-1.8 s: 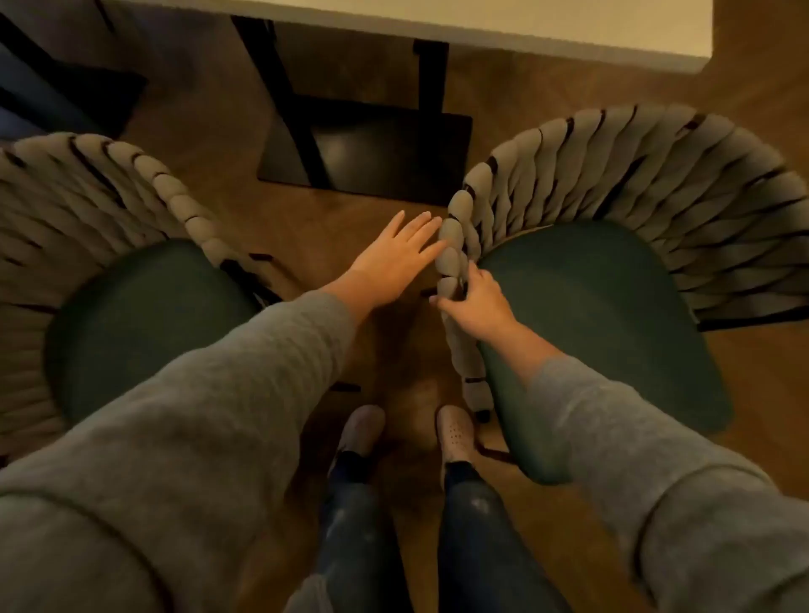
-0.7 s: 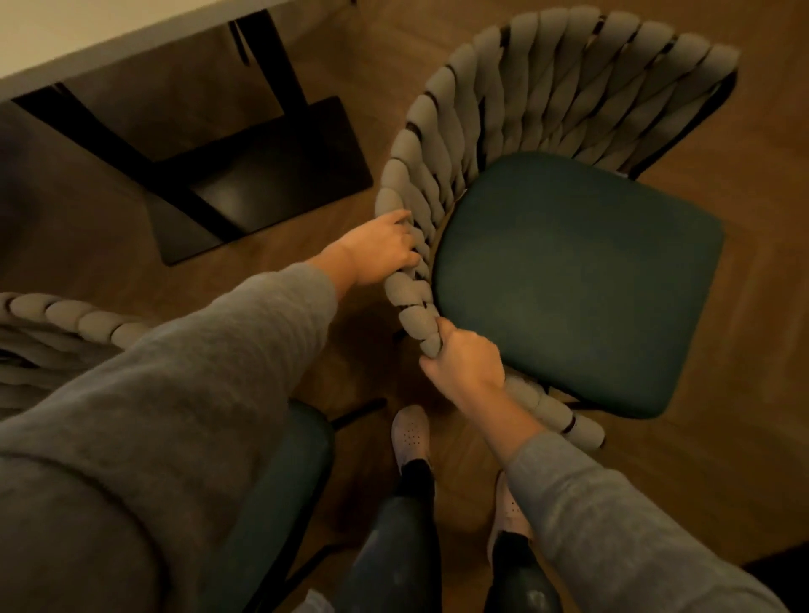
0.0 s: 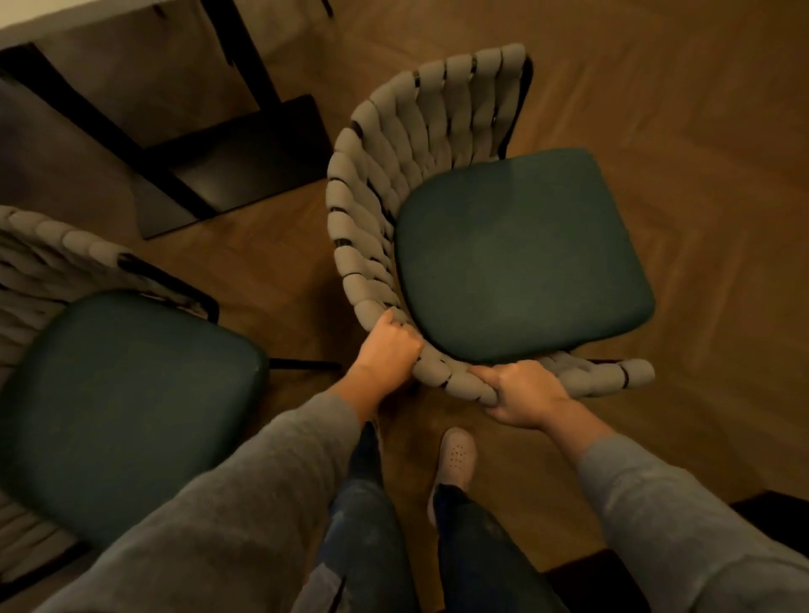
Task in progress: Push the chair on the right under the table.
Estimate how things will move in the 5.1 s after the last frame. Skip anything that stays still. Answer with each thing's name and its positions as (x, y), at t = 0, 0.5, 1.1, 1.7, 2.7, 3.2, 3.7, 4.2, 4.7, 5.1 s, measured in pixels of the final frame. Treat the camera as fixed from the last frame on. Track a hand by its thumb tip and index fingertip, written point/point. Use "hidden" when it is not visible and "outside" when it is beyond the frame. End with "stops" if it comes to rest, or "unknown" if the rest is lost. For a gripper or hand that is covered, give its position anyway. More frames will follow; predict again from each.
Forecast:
woven chair with green seat: (487, 246) (505, 250) (503, 222) (558, 197) (408, 190) (347, 146) (332, 114) (322, 102) (289, 89) (266, 72)
left hand: (411, 351)/(410, 343) (368, 300)/(398, 287) (369, 223)/(383, 224) (455, 255)/(463, 247) (431, 304)/(418, 292) (365, 265)/(368, 236) (343, 220)/(351, 195) (330, 205)/(340, 188) (275, 197)/(289, 175) (244, 172)/(260, 150)
right hand: (476, 400)/(463, 370) (397, 372)/(426, 329) (408, 321)/(414, 297) (534, 323)/(523, 289) (523, 250)/(492, 251) (465, 185)/(442, 191) (443, 156)/(429, 161) (438, 156)/(417, 158) (388, 158)/(374, 160) (355, 137)/(346, 138)

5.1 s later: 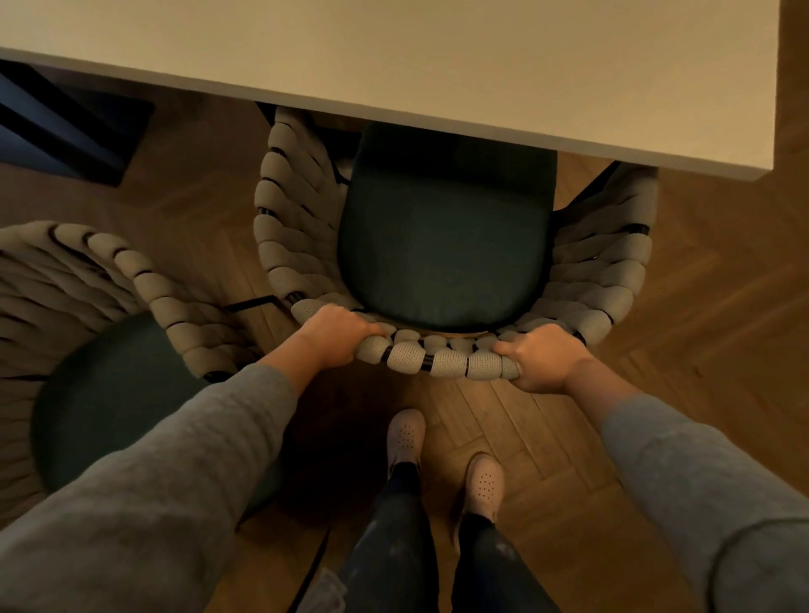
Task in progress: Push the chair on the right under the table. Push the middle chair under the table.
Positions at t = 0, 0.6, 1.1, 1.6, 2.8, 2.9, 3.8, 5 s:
woven chair with green seat: (449, 246) (416, 241) (405, 262) (68, 477) stops
woven chair with green seat: (114, 373) (114, 373) (114, 373) (114, 373) (114, 373) (114, 373) (132, 407) (165, 517)
left hand: (365, 345)/(395, 322) (349, 334)/(378, 314) (343, 364)/(350, 313) (214, 517)/(192, 472) outside outside outside outside
right hand: (499, 369)/(490, 354) (488, 360)/(472, 339) (467, 379)/(459, 326) (278, 464)/(241, 411) outside outside outside outside

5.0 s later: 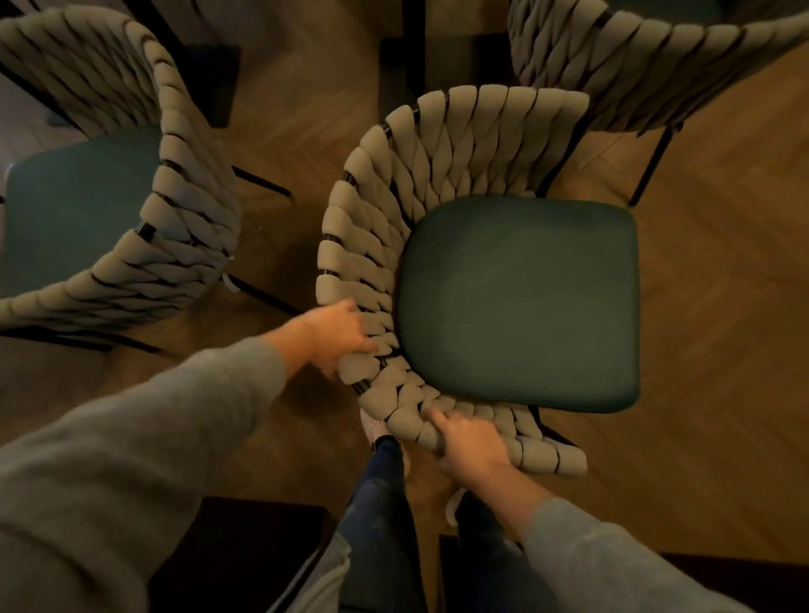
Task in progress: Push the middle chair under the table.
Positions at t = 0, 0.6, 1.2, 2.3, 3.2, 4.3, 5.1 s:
woven chair with green seat: (487, 291) (485, 285) (454, 265) (446, 319) (420, 260) (370, 204) (359, 92)
left hand: (338, 366)/(373, 341) (329, 315)/(356, 299) (329, 358)/(337, 337) (304, 431)/(326, 403) (322, 380)/(338, 339) (328, 308)/(348, 289) (317, 198)/(338, 181)
right hand: (435, 447)/(425, 404) (449, 447)/(429, 411) (500, 409)/(463, 390) (548, 463)/(513, 460) (430, 412)/(410, 365) (462, 287)/(445, 286) (445, 168)/(425, 170)

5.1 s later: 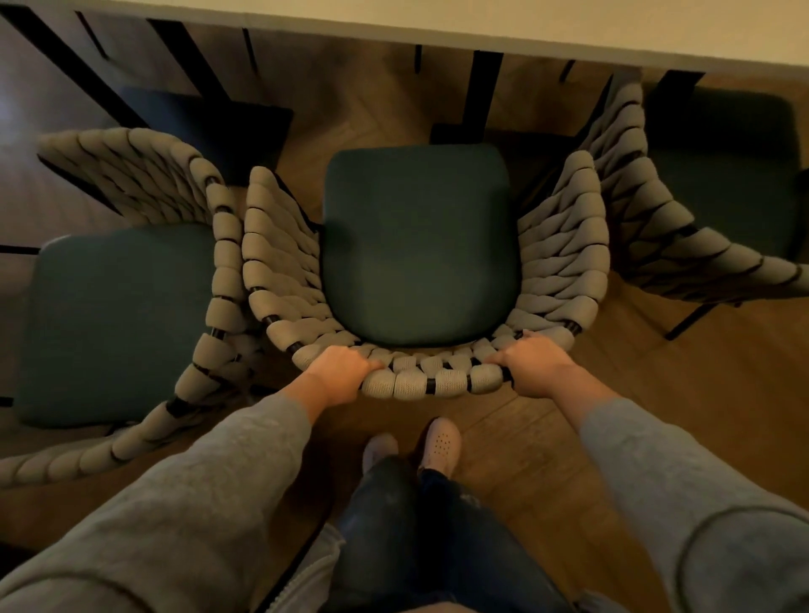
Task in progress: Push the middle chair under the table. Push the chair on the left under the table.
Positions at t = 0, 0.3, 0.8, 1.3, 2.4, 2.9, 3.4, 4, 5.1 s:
woven chair with green seat: (423, 265) (419, 259) (424, 242) (434, 217) (444, 157) (387, 183) stops
woven chair with green seat: (133, 310) (133, 310) (133, 310) (133, 310) (133, 310) (133, 310) (133, 310) (157, 307) (208, 400)
left hand: (363, 380)/(388, 357) (358, 374)/(382, 351) (377, 361)/(397, 339) (365, 305)/(388, 289) (369, 220)/(392, 210) (362, 233)/(368, 191) (253, 321)/(182, 299) (230, 344)/(215, 337) (205, 588)/(213, 555)
right hand: (509, 370)/(484, 359) (507, 363)/(485, 357) (524, 337)/(501, 333) (506, 306)/(488, 300) (489, 248)/(480, 239) (395, 215)/(392, 174) (283, 262)/(221, 232) (239, 213)/(222, 229) (307, 441)/(309, 439)

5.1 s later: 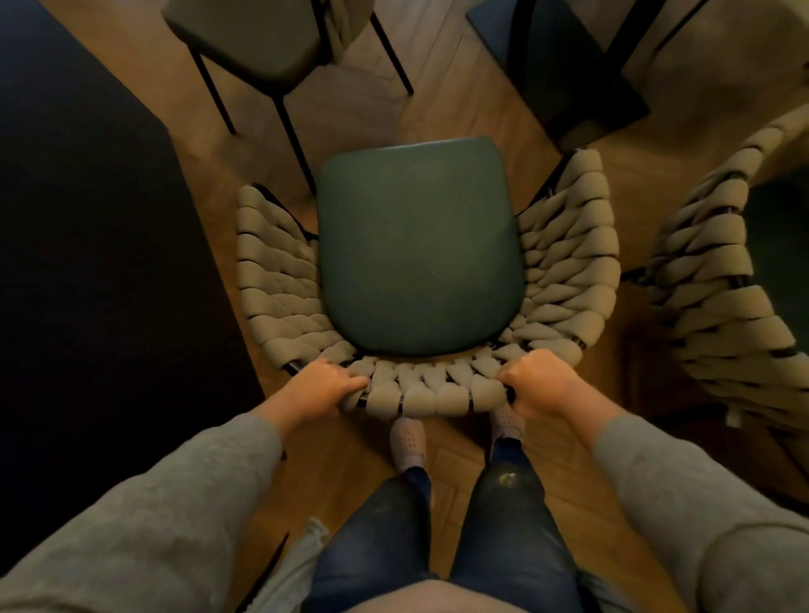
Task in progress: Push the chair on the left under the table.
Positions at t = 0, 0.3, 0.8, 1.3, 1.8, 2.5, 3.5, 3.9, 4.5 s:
woven chair with green seat: (426, 272) (436, 277) (473, 225) (519, 166) (544, 135) (561, 109) (594, 67) (607, 48) (615, 25)
left hand: (350, 397)/(369, 382) (331, 394)/(351, 382) (347, 266)/(367, 264) (395, 151)/(422, 158) (422, 94)/(441, 107) (446, 67)/(464, 82) (478, 10)/(495, 27) (491, 16)/(508, 30) (503, 14)/(525, 28)
right hand: (510, 392)/(506, 390) (487, 418)/(483, 407) (476, 330)/(480, 322) (492, 237)/(496, 236) (507, 190)/(508, 188) (517, 165)/(517, 160) (524, 115)/(529, 113) (543, 116)/(548, 113) (571, 98)/(571, 98)

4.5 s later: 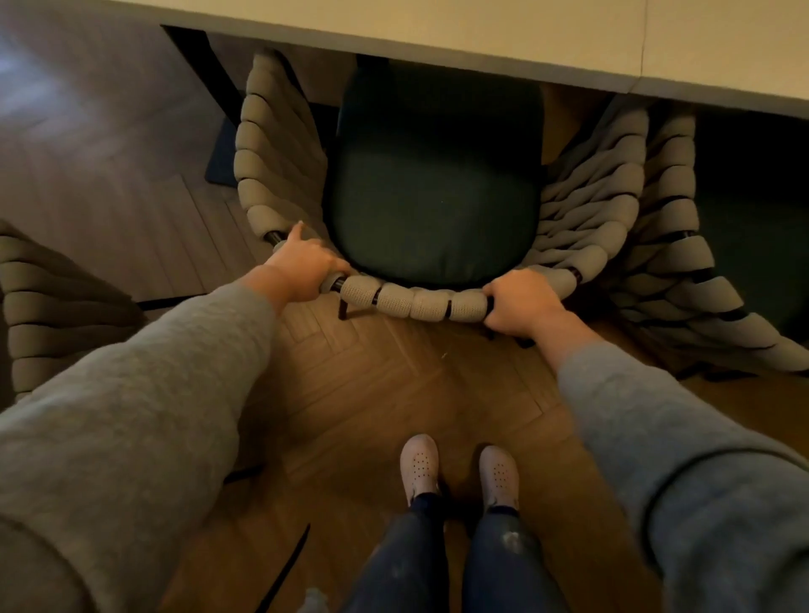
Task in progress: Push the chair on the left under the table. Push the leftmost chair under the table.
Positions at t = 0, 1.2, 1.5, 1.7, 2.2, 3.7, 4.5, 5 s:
woven chair with green seat: (434, 196) (415, 181) (419, 182) (424, 176) (319, 234) stops
woven chair with olive seat: (53, 310) (53, 310) (53, 310) (53, 310) (53, 310) outside outside outside
left hand: (326, 283)/(356, 268) (284, 264)/(310, 252) (275, 262)/(300, 228) (289, 266)/(298, 205) (137, 370)/(58, 329) (87, 335)/(57, 315) (154, 587)/(136, 534) (161, 378)/(112, 398)
right hand: (484, 313)/(477, 305) (435, 305)/(437, 295) (433, 307)/(433, 295) (424, 322)/(426, 291) (221, 313)/(183, 258) (37, 270)/(40, 278) (160, 501)/(146, 490) (73, 327)/(47, 355)

